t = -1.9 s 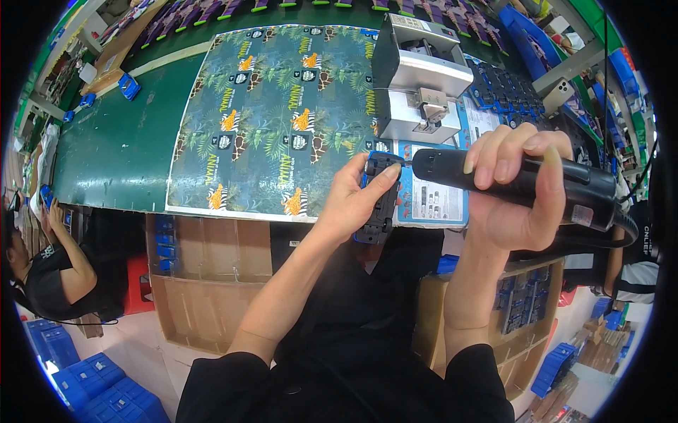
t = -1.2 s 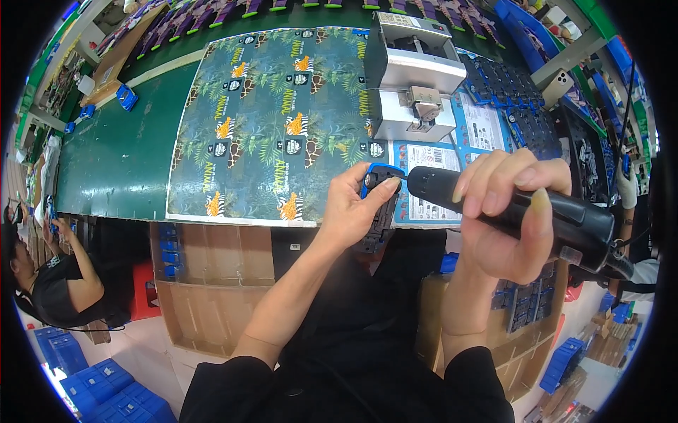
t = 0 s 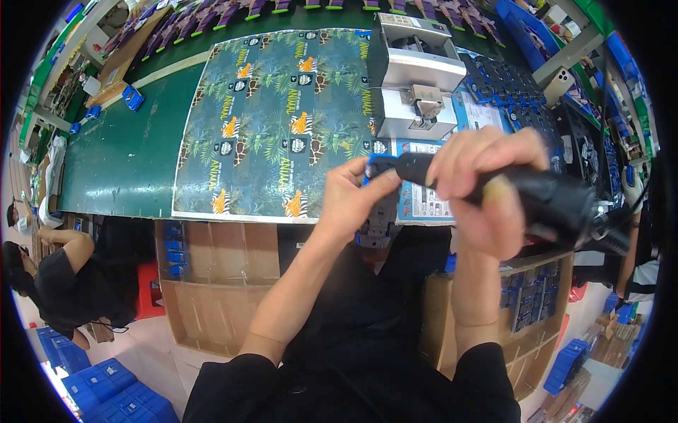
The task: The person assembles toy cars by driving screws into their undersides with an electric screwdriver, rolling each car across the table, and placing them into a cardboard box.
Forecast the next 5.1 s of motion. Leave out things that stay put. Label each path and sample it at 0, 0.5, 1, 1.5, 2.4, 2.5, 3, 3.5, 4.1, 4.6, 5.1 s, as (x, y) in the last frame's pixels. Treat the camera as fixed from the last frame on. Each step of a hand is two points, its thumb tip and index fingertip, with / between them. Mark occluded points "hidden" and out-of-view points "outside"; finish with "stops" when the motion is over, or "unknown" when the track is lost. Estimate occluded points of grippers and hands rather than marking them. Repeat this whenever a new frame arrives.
black electric screwdriver: (498, 190) (498, 91) (514, 131) (500, 208) (462, 207) (466, 207) (462, 215) (444, 212) (482, 200) (476, 208) (474, 250)
blue toy car: (379, 201) (357, 183) (358, 177) (353, 178) (365, 178) (364, 178) (365, 177) (371, 177) (358, 188) stops
left hand: (397, 170)/(396, 168) (374, 178)/(355, 138) (372, 179)/(366, 149) (374, 180)/(360, 145) (384, 182)/(372, 144) (383, 182)/(372, 144) (385, 182)/(374, 144) (391, 175)/(379, 148) (349, 148)/(376, 152) (339, 155)/(370, 162) (339, 152)/(371, 164)
right hand: (498, 187)/(494, 158) (488, 55)/(481, 53) (548, 92)/(517, 80) (557, 202)/(529, 179) (522, 240)/(484, 182) (528, 243)/(490, 184) (478, 260)/(472, 191) (417, 253)/(431, 211) (435, 218)/(440, 202) (413, 236)/(425, 215) (450, 315)/(448, 259)

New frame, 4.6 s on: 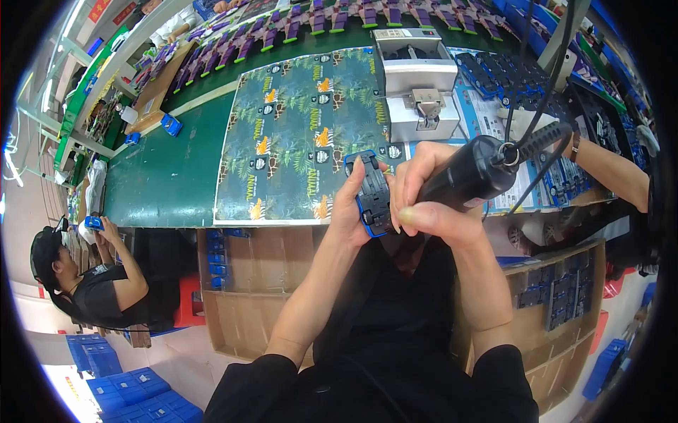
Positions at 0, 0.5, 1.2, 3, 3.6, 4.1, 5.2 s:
black electric screwdriver: (458, 182) (456, 217) (484, 168) hidden hidden hidden hidden
blue toy car: (371, 195) (373, 192) (357, 187) (358, 273) (377, 290) (384, 302) (384, 303)
left hand: (354, 161)/(382, 165) (352, 159)/(384, 167) (335, 159)/(363, 158) (310, 278)/(354, 251) (386, 298)/(384, 282) (393, 304)/(391, 291) (387, 306)/(389, 293)
right hand: (401, 211)/(414, 194) (438, 279)/(435, 229) (526, 181)/(484, 157) (379, 264)/(382, 234) (381, 295)/(383, 274) (386, 286)/(388, 283) (382, 294)/(381, 283)

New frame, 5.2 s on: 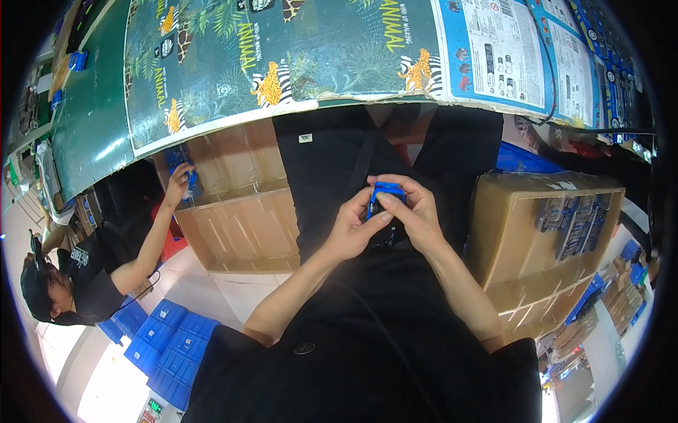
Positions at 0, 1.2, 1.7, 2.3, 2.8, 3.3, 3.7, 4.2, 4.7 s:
blue toy car: (386, 211) (384, 212) (386, 219) (363, 191) (348, 19) (404, 28) stops
left hand: (389, 215)/(390, 195) (388, 218)/(388, 193) (390, 236)/(393, 208) (373, 184)/(371, 132) outside (425, 4)/outside outside (426, 0)/outside (431, 1)/outside
right hand: (382, 199)/(380, 182) (380, 201)/(385, 181) (376, 226)/(376, 208) (462, 162)/(464, 121) unknown

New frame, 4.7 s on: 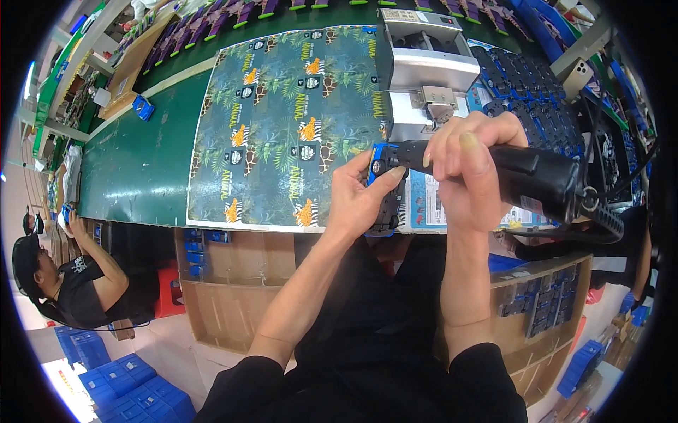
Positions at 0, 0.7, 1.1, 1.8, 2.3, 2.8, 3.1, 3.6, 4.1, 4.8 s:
black electric screwdriver: (493, 172) (530, 224) (500, 228) (491, 205) (495, 206) (492, 207) (492, 206) (500, 205) stops
blue toy car: (385, 188) (377, 182) (356, 178) (352, 158) (361, 173) (364, 174) (364, 174) (366, 171) (242, 269) hidden
left hand: (401, 171)/(401, 160) (389, 161)/(390, 152) (319, 143)/(364, 142) (371, 179)/(343, 128) (368, 189)/(348, 157) (374, 189)/(357, 164) (377, 190)/(354, 157) (379, 186)/(365, 159) (246, 263)/(247, 250) (249, 228)/(251, 214)
right hand: (452, 148)/(476, 147) (561, 212)/(542, 190) (509, 210)/(508, 200) (486, 178)/(492, 173) (483, 182)/(490, 177) (481, 184)/(487, 180) (473, 184)/(485, 178) (477, 181)/(488, 176) (506, 174)/(505, 167) (523, 178)/(518, 171)

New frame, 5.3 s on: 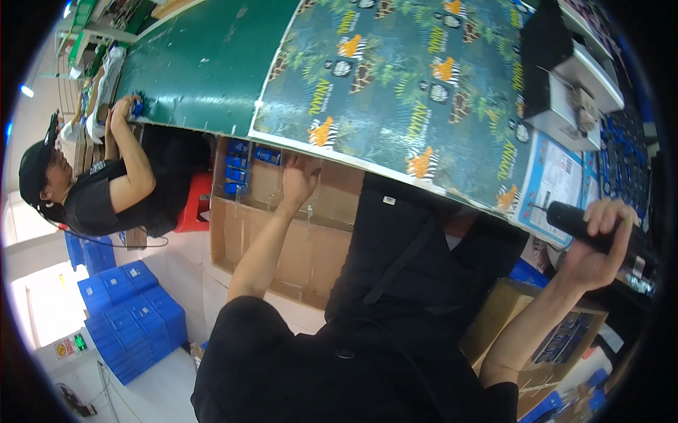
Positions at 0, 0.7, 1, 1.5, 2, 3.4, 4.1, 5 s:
black electric screwdriver: (593, 233) (618, 348) (621, 342) hidden hidden (629, 232) hidden (615, 267)
blue toy car: (601, 155) (601, 155) (601, 155) (518, 187) (483, 166) (492, 181) (482, 147) (487, 148)
left hand: (314, 169)/(307, 158) (609, 165)/(611, 123) (605, 167)/(599, 121) (520, 154)/(533, 120) (502, 144)/(501, 130) (518, 173)/(520, 157) (498, 146)/(492, 106) (506, 152)/(500, 118)
right hand: (623, 228)/(619, 214) (612, 343)/(618, 327) (611, 339)/(616, 323) unknown

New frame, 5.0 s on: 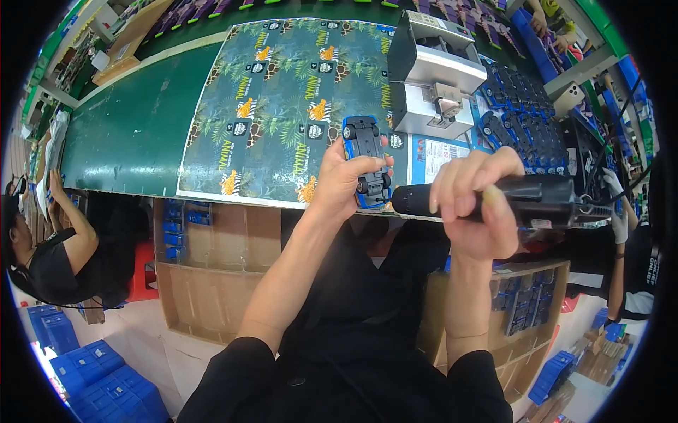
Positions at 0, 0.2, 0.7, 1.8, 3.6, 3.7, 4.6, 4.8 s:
black electric screwdriver: (487, 201) (471, 204) (463, 209) (502, 202) (461, 176) (463, 176) (535, 214) (549, 220)
blue toy car: (367, 163) (366, 162) (364, 161) (243, 121) hidden hidden hidden hidden
blue toy car: hidden hidden hidden hidden (371, 170) (379, 169) (372, 193) (372, 193)
left hand: (382, 161)/(375, 136) (380, 161)/(376, 138) (376, 161)/(374, 134) (254, 139)/(258, 115) (395, 179)/(383, 155) (400, 178)/(388, 152) (370, 163)/(393, 165) (379, 168)/(394, 164)
right hand: (490, 196)/(484, 180) (453, 215)/(466, 194) (446, 239)/(459, 207) (510, 184)/(509, 182) (403, 186)/(478, 120) (401, 187)/(476, 120) (546, 213)/(530, 174) (583, 240)/(556, 188)

